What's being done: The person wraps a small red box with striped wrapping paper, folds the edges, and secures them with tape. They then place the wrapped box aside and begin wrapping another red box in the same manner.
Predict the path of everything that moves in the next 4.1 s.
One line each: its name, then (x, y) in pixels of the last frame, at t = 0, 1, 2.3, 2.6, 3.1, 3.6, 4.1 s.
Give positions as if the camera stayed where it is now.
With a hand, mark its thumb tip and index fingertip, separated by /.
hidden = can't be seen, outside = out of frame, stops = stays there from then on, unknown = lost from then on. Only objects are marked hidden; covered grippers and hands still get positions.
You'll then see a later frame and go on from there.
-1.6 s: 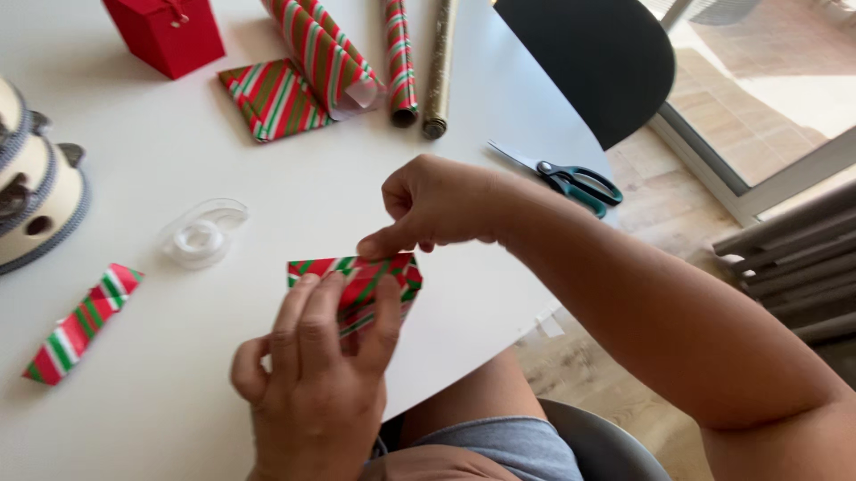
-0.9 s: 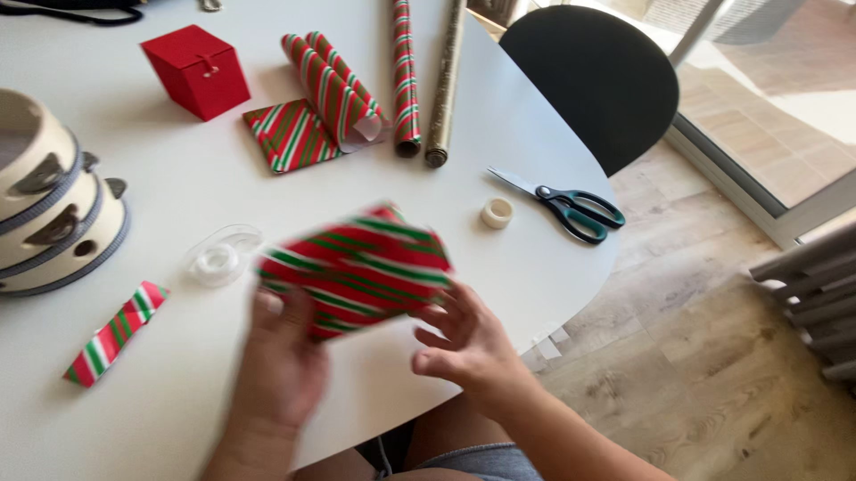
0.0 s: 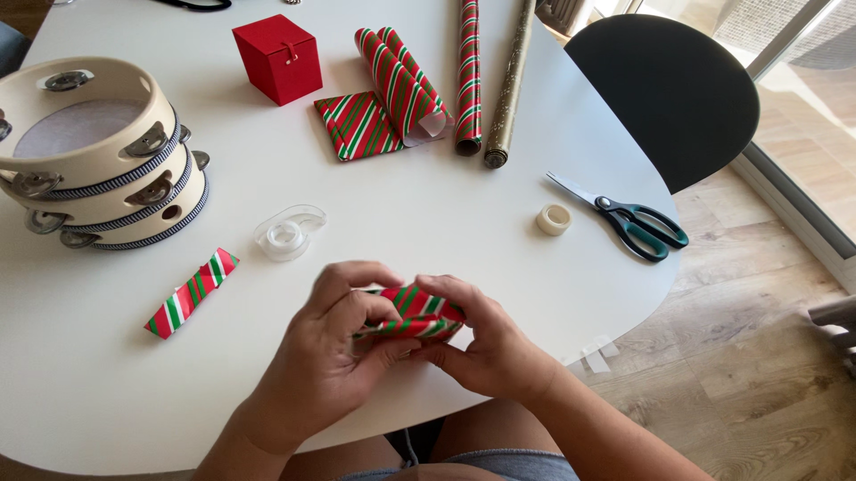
small gift box wrapped in striped paper: (412, 315) (399, 289) (394, 301) (401, 295) (414, 319) (368, 308) (373, 297)
left hand: (415, 345)/(398, 317) (441, 335)/(406, 282) (443, 329)/(430, 282) (447, 329)/(428, 281) (400, 327)/(407, 279) (343, 308)/(306, 291) (356, 312)/(370, 261)
right hand: (411, 356)/(416, 282) (539, 237)/(518, 234) (397, 275)/(420, 283) (429, 269)/(476, 235) (400, 316)/(379, 257) (428, 284)/(457, 233) (400, 316)/(404, 271)

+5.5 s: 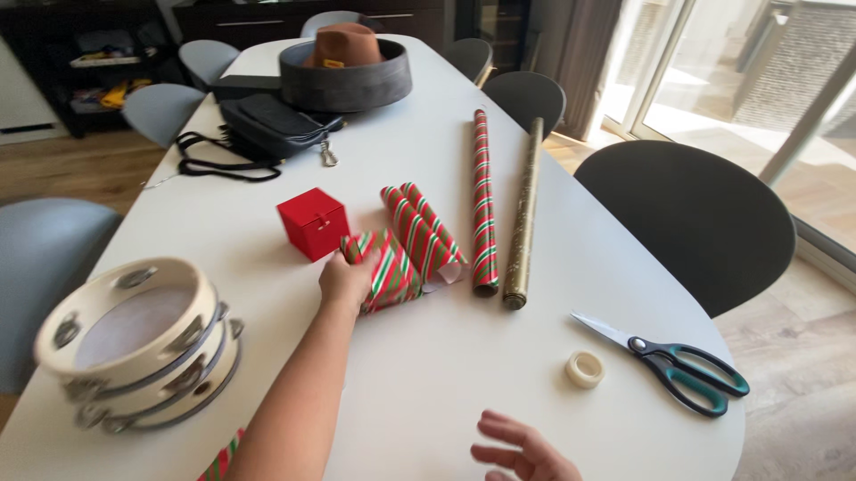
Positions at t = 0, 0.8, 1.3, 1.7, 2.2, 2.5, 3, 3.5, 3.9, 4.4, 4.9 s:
small gift box wrapped in striped paper: (380, 267) (418, 274) stops
red cube box: (313, 222) (236, 251) (404, 438) (352, 336) (341, 334) (341, 334) (341, 334) (342, 333) (385, 369) (438, 432) (456, 440)
striped wrapping paper sheet: (424, 232) (424, 232) (439, 220) (469, 194) (453, 461) (452, 468) outside outside outside outside outside
left hand: (379, 251)/(358, 254) (253, 247)/(195, 226) outside/(412, 399) (372, 367)/(351, 308) outside outside (376, 461)/(357, 407) outside/(432, 439) outside/(433, 425) outside/(420, 427) outside/(332, 479)
right hand: (498, 455)/(487, 413) (477, 454)/(464, 431) (445, 249)/(473, 240) (536, 191)/(535, 183) outside outside/(456, 448) outside/(487, 412) (346, 365)/(392, 266) (412, 375)/(419, 293) (459, 435)/(466, 346) outside/(500, 364)

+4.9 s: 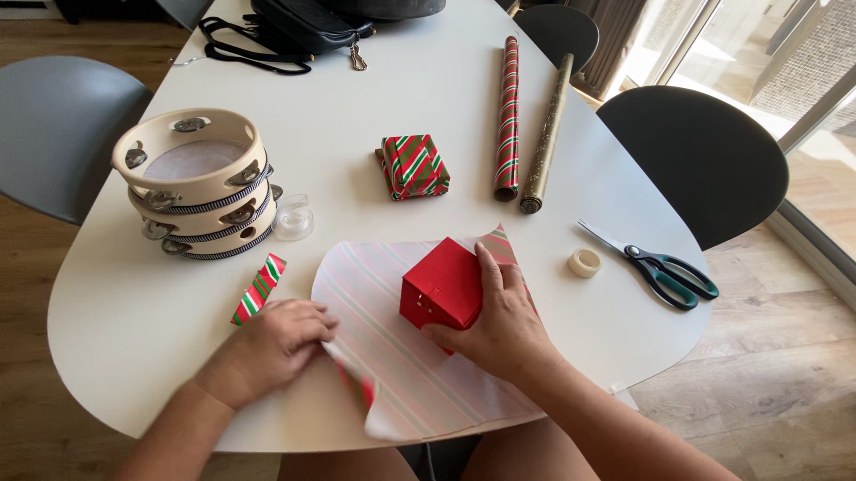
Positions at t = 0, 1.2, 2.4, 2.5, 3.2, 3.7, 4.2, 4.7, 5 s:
red cube box: (443, 290) (442, 302) (446, 319) (437, 322) (448, 293) (445, 315) (476, 309) stops
striped wrapping paper sheet: (408, 345) (456, 341) (469, 357) (466, 373) (438, 360) (436, 368) (454, 339) (467, 336) (465, 331)
left hand: (315, 346)/(327, 334) (430, 352)/(429, 337) (444, 395)/(450, 309) (442, 429)/(445, 348) (430, 426)/(449, 400) (418, 436)/(410, 429) (451, 313)/(434, 307) (455, 319)/(439, 313) (450, 318)/(442, 317)
right hand: (429, 340)/(483, 243) (499, 345)/(478, 293) (488, 271)/(482, 251) (479, 315)/(464, 268) (450, 334)/(444, 254) (471, 362)/(422, 288) (510, 356)/(444, 254) (475, 265)/(482, 255) (478, 239)/(489, 235)

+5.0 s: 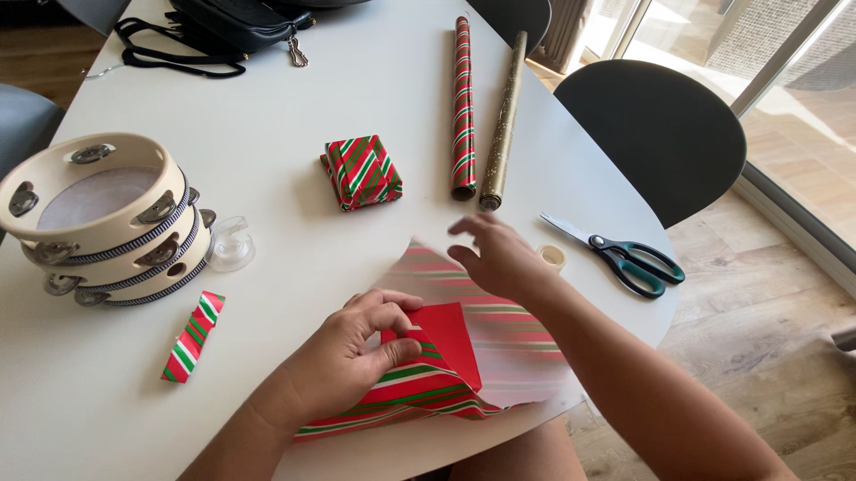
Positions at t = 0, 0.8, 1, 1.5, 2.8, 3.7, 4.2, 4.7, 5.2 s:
red cube box: (439, 341) (432, 341) (431, 336) (400, 334) hidden hidden hidden hidden hidden
striped wrapping paper sheet: (435, 361) (436, 367) (427, 366) (429, 368) (467, 361) (441, 361) (452, 342) (441, 338) (433, 348)
strip of clear tape: hidden hidden hidden hidden (618, 403) hidden hidden hidden (608, 362)
left hand: (417, 348)/(409, 347) (423, 351)/(409, 322) (428, 348)/(415, 296) (428, 344)/(402, 263) (453, 386)/(444, 368) (427, 351)/(433, 341) (426, 350)/(422, 345) (399, 351)/(408, 336) (401, 353)/(412, 342)
right hand: (445, 250)/(457, 243) (437, 300)/(436, 243) (429, 296)/(410, 238) (465, 322)/(441, 311) (537, 304)/(520, 290) (467, 373)/(469, 371) (602, 312)/(598, 297) (597, 290)/(603, 296) (615, 353)/(608, 363)

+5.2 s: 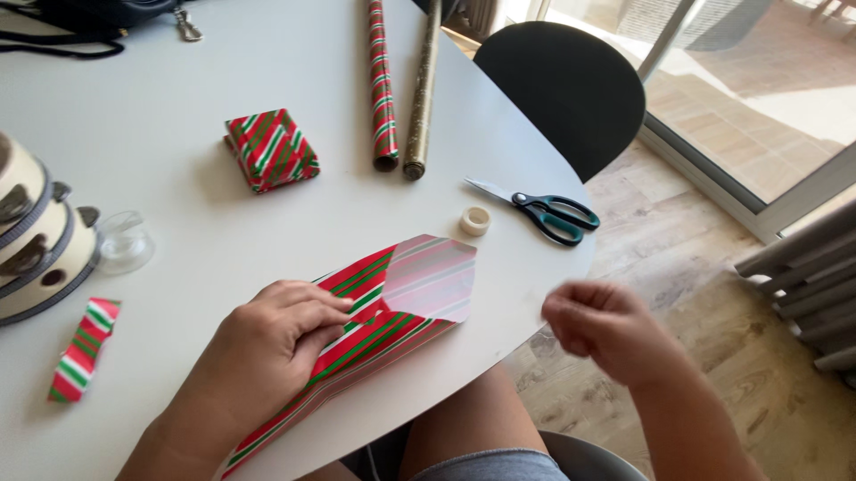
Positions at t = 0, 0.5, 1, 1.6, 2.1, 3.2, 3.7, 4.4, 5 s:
red cube box: hidden hidden hidden (382, 304) (360, 319) hidden hidden hidden (327, 317)
striped wrapping paper sheet: (368, 321) (337, 336) (359, 322) (381, 308) (358, 314) (335, 282) (324, 282) (342, 303) (339, 315)
strip of clear tape: (542, 314) (342, 307) (373, 297) hidden hidden hidden hidden hidden hidden
left hand: (334, 330)/(345, 317) (325, 317)/(316, 275) (341, 312)/(347, 290) (314, 330)/(352, 285) (345, 357)/(290, 270) (336, 323)/(326, 270) (330, 332)/(328, 273) (339, 341)/(337, 300) (286, 368)/(271, 377)
right hand: (545, 304)/(541, 315) (340, 313)/(368, 316) (381, 312)/(412, 278) (494, 250)/(487, 250) (384, 316)/(353, 243) (369, 308)/(340, 259) (366, 305)/(364, 227) (433, 293)/(405, 298) (367, 284)/(338, 279)

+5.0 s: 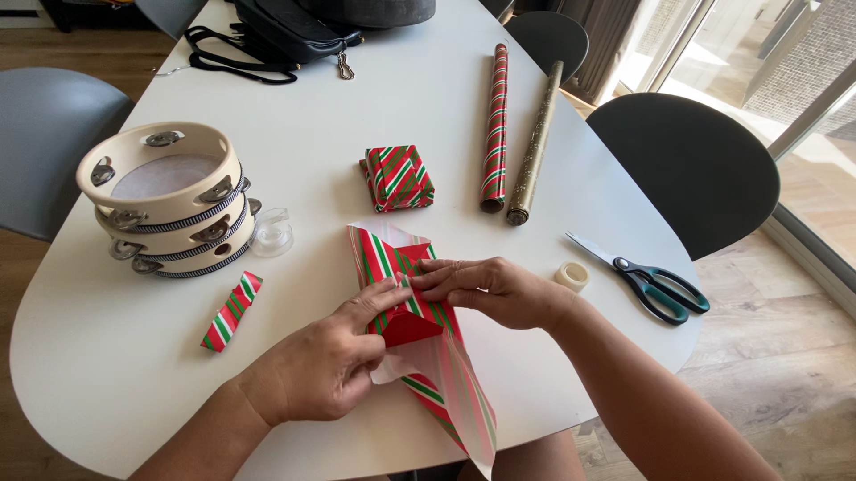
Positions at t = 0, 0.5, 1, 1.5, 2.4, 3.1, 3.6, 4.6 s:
striped wrapping paper sheet: (419, 327) (421, 325) (414, 330) (414, 342) (407, 338) (410, 354) (409, 346) (410, 327)
left hand: (366, 365)/(353, 369) (413, 367)/(417, 363) (430, 397)/(456, 358) (429, 305)/(443, 234) (442, 313)/(445, 298) (449, 358)/(434, 319) (405, 312)/(479, 277) (392, 338)/(419, 277)
right hand: (448, 305)/(423, 295) (450, 307)/(428, 295) (436, 307)/(425, 291) (422, 325)/(428, 278) (453, 334)/(453, 331) (451, 346)/(436, 346) (448, 334)/(444, 325) (440, 324)/(426, 286)

